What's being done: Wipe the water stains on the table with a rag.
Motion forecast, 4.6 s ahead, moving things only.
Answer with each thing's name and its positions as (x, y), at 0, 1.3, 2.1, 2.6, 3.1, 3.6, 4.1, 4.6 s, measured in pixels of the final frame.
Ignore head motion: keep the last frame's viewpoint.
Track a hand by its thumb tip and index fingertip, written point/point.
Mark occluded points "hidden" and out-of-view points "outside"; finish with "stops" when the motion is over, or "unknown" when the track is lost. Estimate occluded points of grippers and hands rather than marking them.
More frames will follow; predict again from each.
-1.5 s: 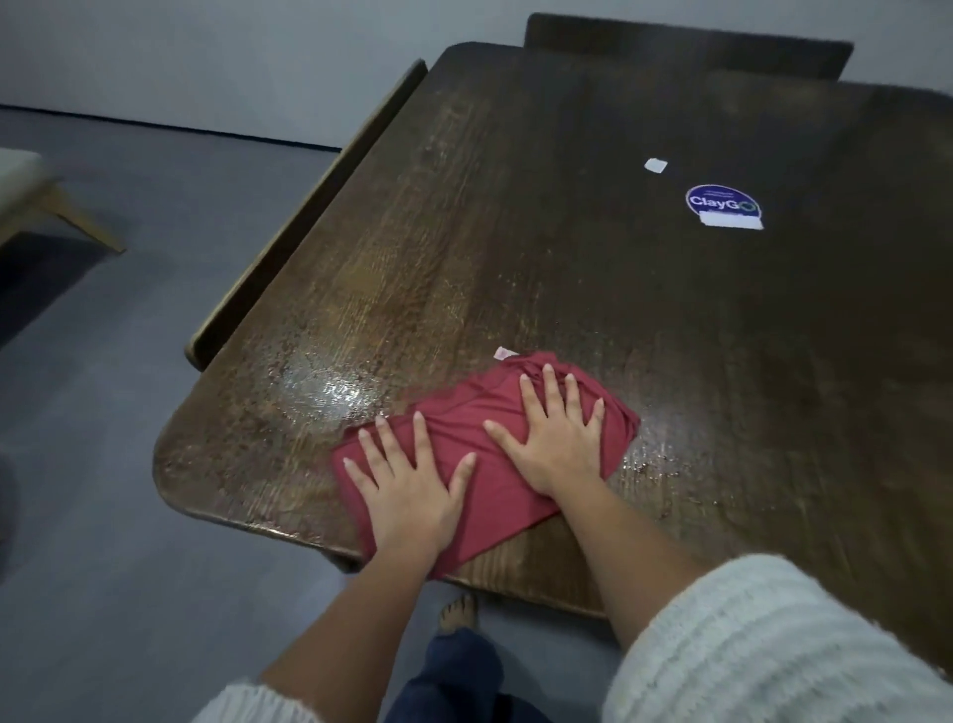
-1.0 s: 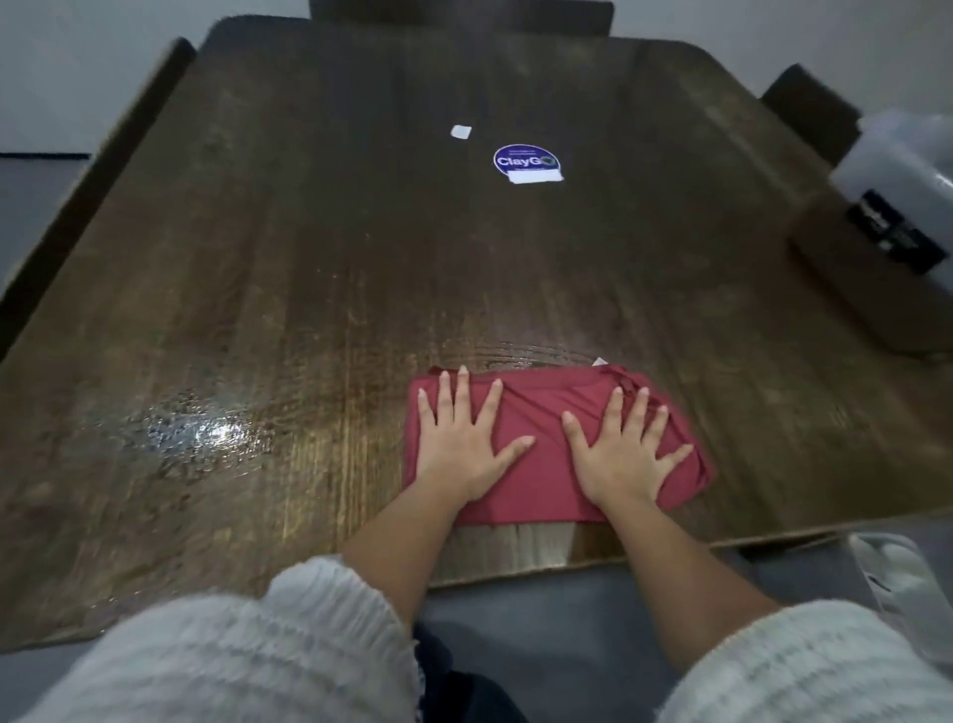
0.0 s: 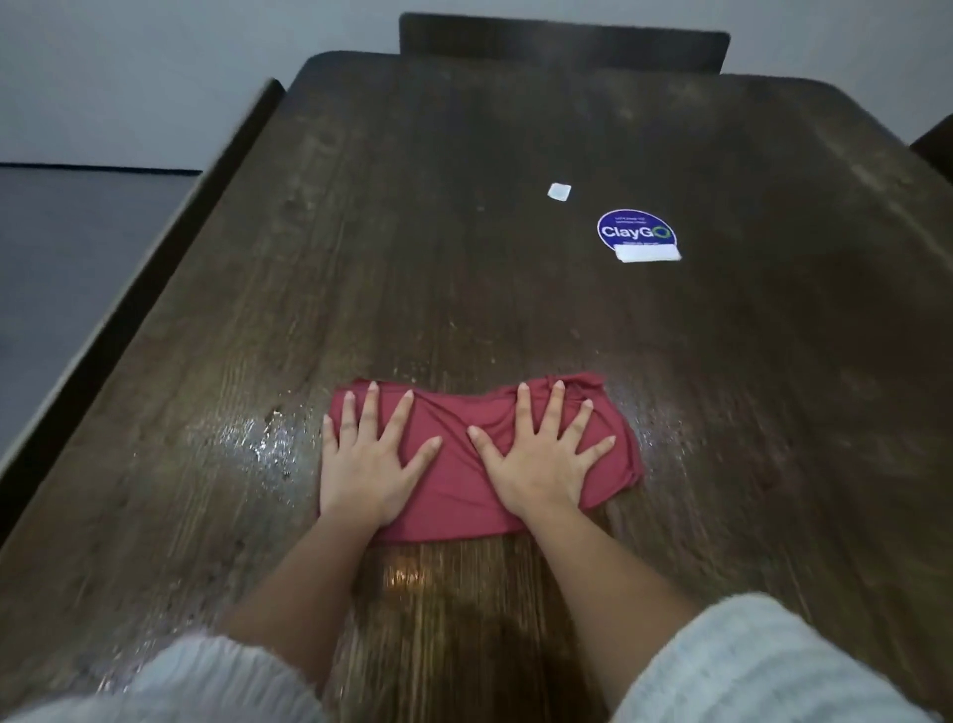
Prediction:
red rag: (474, 459) (491, 359) (580, 587) (627, 550) (678, 579) (605, 639) (575, 585) (515, 366)
left hand: (437, 438)/(406, 384) (466, 344)/(442, 306) (575, 550)/(539, 493) (598, 426)/(588, 462) (614, 515)/(576, 537) (526, 564)/(475, 535) (564, 568)/(502, 504) (500, 349)/(468, 321)
right hand: (475, 424)/(528, 380) (503, 339)/(541, 309) (564, 661)/(611, 594) (699, 501)/(710, 520) (750, 485)/(753, 464) (659, 568)/(644, 511) (586, 587)/(586, 502) (514, 350)/(529, 325)

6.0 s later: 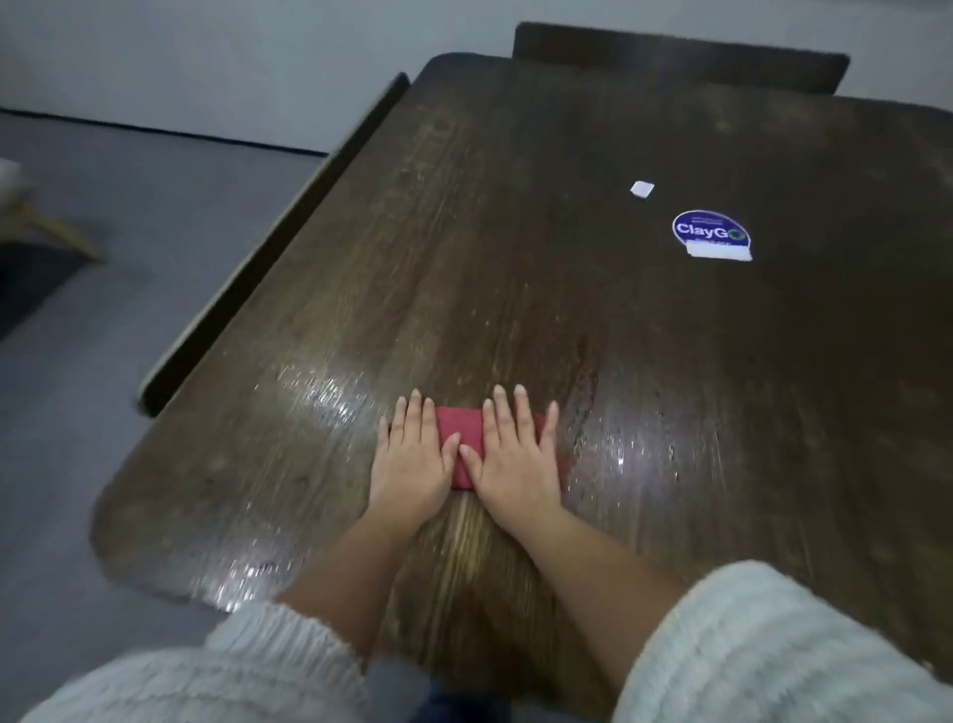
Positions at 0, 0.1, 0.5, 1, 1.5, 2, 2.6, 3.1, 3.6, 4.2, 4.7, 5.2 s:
red rag: (468, 444) (427, 499) (282, 603) (301, 365) (374, 239) (383, 212) (291, 351) (351, 514) (502, 395) (559, 219) (573, 292) (623, 564)
left hand: (451, 435)/(424, 398) (412, 489)/(382, 451) (250, 599)/(230, 548) (291, 339)/(273, 317) (368, 221)/(355, 205) (374, 200)/(361, 184) (275, 334)/(254, 345) (336, 492)/(303, 491) (503, 372)/(465, 349) (556, 206)/(536, 190) (567, 281)/(546, 258) (627, 548)/(567, 482)
right hand: (464, 447)/(493, 425) (428, 505)/(455, 474) (275, 620)/(302, 560) (289, 361)/(309, 333) (371, 233)/(382, 214) (382, 208)/(393, 191) (281, 347)/(299, 318) (346, 535)/(357, 471) (502, 393)/(508, 359) (564, 215)/(568, 198) (577, 293)/(583, 269) (643, 590)/(622, 513)

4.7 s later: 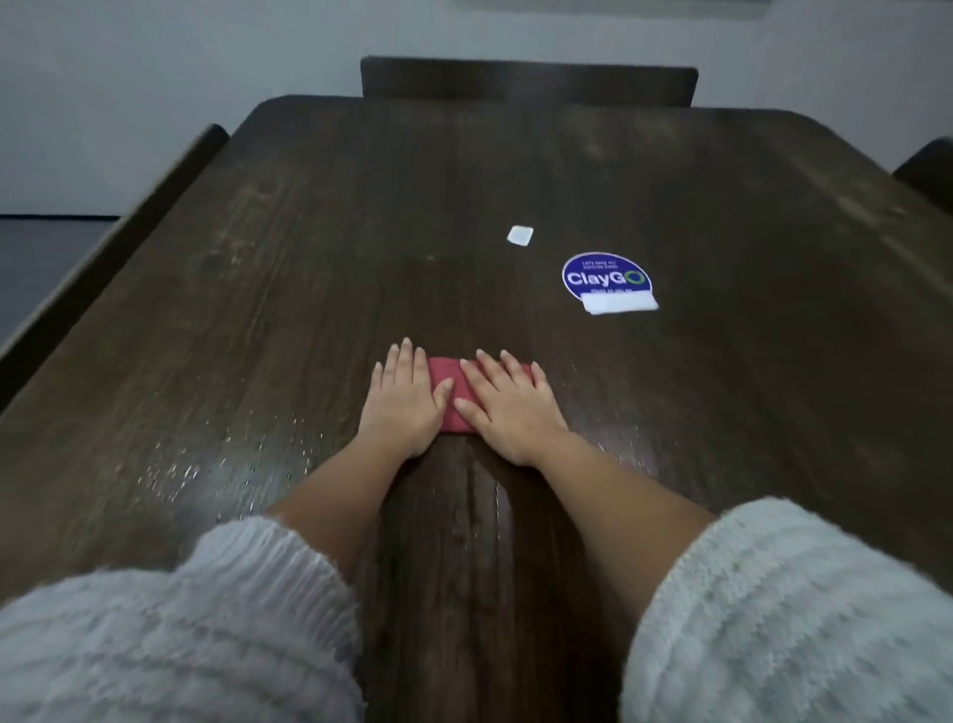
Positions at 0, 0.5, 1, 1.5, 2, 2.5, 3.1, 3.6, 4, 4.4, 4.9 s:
red rag: (456, 394) outside outside (705, 632) (629, 348) (670, 444) outside outside outside (808, 404) (800, 382)
left hand: (444, 381)/(415, 349) outside outside (719, 617)/(605, 518) (621, 331)/(581, 299) (661, 426)/(613, 384) outside outside outside/(857, 558) (807, 382)/(749, 349) (796, 369)/(754, 334)
right hand: (458, 399)/(462, 359) outside outside (753, 665)/(681, 545) (637, 348)/(632, 316) (685, 449)/(675, 402) outside outside outside/(945, 590) (823, 401)/(805, 365) (814, 383)/(804, 346)

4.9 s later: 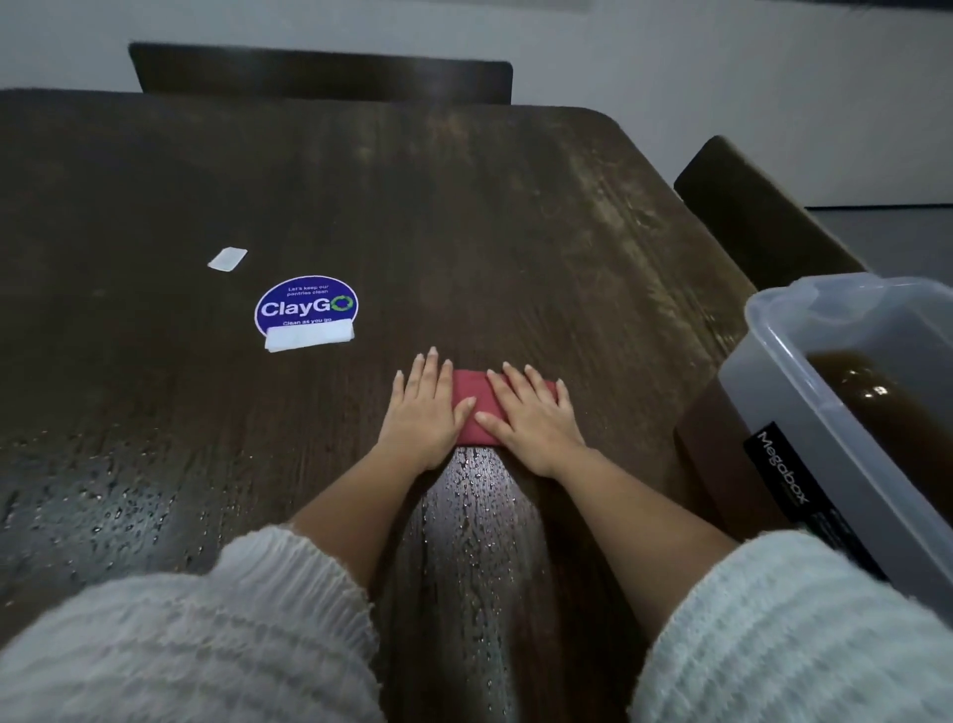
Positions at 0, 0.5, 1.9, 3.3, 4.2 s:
red rag: (478, 407) (509, 558) (532, 426) (501, 630) (559, 594)
left hand: (468, 396)/(444, 358) (478, 545)/(463, 494) (449, 486)/(402, 437) (453, 514)/(437, 494) (452, 585)/(424, 538)
right hand: (478, 411)/(489, 367) (500, 560)/(527, 542) (498, 453)/(509, 396) (466, 593)/(504, 583) (621, 569)/(635, 539)

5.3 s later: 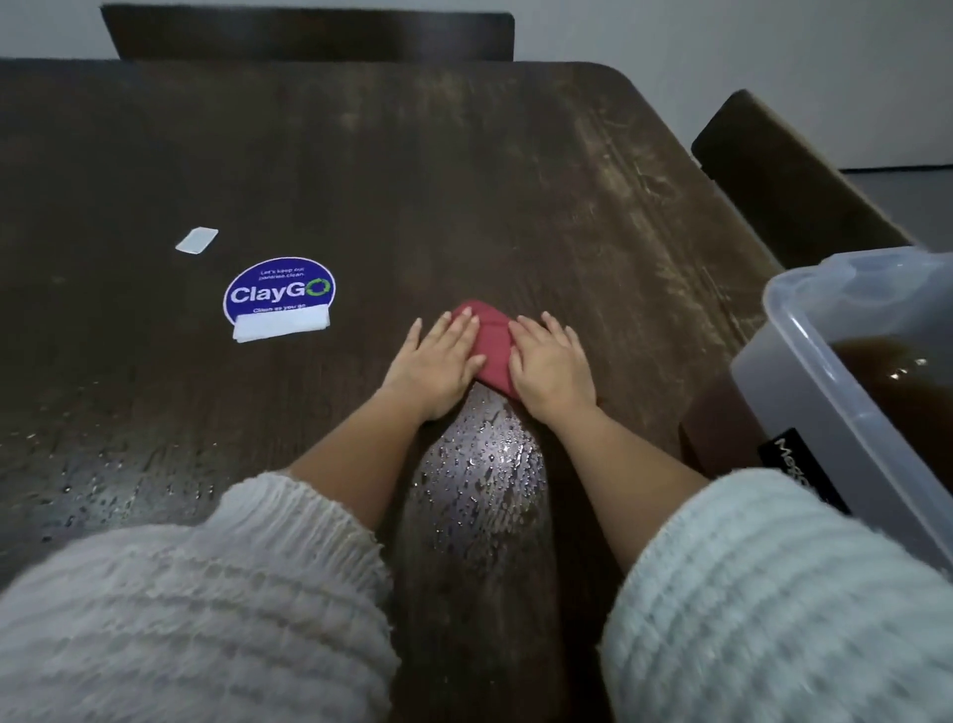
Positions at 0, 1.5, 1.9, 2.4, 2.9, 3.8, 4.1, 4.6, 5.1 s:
red rag: (494, 352) (648, 589) (563, 402) (360, 693) outside outside outside outside outside
left hand: (480, 353)/(474, 312) (454, 508)/(431, 442) (393, 459)/(378, 414) (212, 540)/(201, 506) outside outside outside outside outside
right hand: (515, 343)/(514, 315) (567, 551)/(598, 474) (515, 365)/(549, 331) outside/(251, 677) outside/(711, 696) outside outside outside outside

